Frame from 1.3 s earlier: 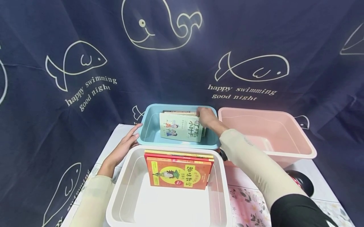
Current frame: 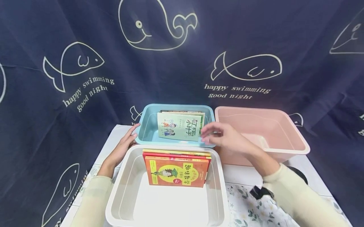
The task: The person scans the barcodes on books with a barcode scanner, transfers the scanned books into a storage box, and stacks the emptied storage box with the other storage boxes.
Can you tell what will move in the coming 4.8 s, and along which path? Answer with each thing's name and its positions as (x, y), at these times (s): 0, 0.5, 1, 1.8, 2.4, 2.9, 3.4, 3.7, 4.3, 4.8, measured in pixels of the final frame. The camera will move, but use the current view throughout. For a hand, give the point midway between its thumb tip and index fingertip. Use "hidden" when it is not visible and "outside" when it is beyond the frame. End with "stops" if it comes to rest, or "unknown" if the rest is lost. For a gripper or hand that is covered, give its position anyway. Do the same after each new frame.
orange book with yellow circle: (176, 172) (176, 172) (176, 173) (172, 178) (172, 178) (172, 178) (171, 179) (170, 183) (168, 186) (166, 184)
right hand: (206, 137) (208, 161) (205, 161) (201, 165) (207, 166) (202, 171) (201, 169) (197, 169) (186, 176) (185, 174)

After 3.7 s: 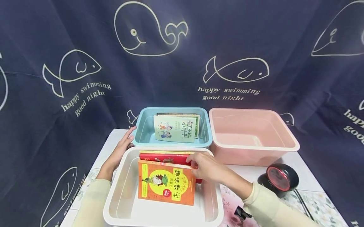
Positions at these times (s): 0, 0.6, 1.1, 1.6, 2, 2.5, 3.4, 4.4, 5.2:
orange book with yellow circle: (167, 183) (165, 187) (163, 185) (164, 183) (172, 164) (232, 151) (305, 201) (307, 204) (238, 124)
right hand: (192, 168) (182, 175) (181, 173) (183, 167) (199, 149) (267, 135) (335, 183) (329, 183) (266, 105)

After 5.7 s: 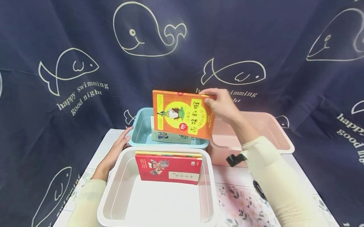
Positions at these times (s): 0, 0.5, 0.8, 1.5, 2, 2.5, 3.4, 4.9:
orange book with yellow circle: (184, 115) (171, 123) (171, 126) (171, 132) stops
right hand: (206, 99) (188, 110) (188, 114) (186, 121) (187, 123) (187, 120) (193, 133) (185, 165)

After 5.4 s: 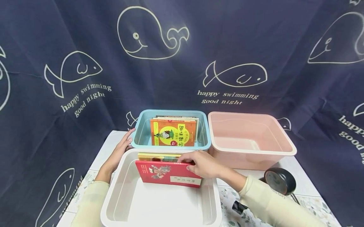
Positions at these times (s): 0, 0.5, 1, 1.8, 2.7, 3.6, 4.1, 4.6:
red book with white label: (169, 174) (168, 180) (169, 164) (225, 154) (291, 198) (304, 212) (293, 174) (235, 123)
right hand: (185, 166) (184, 165) (191, 150) (257, 141) (314, 185) (323, 194) (317, 158) (261, 111)

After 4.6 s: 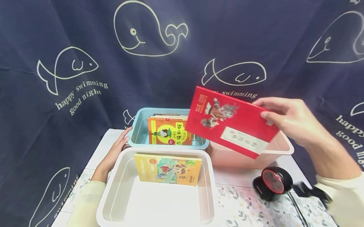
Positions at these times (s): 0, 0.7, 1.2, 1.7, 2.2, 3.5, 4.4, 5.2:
red book with white label: (233, 122) (174, 106) (165, 111) (171, 116) (167, 127) stops
right hand: (260, 110) (193, 94) (182, 101) (188, 106) (182, 117) (184, 119) (188, 128) (190, 157)

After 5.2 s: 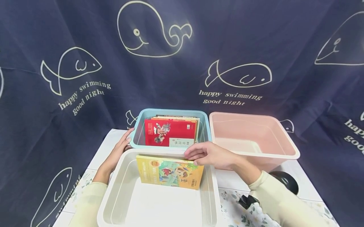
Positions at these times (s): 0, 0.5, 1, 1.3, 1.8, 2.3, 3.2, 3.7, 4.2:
yellow illustrated book: (170, 172) (170, 172) (170, 173) (169, 175) (167, 167) (180, 153) (246, 160) (288, 191) hidden
right hand: (193, 160) (184, 164) (182, 166) (182, 165) (186, 153) (208, 141) (287, 149) (323, 175) unknown

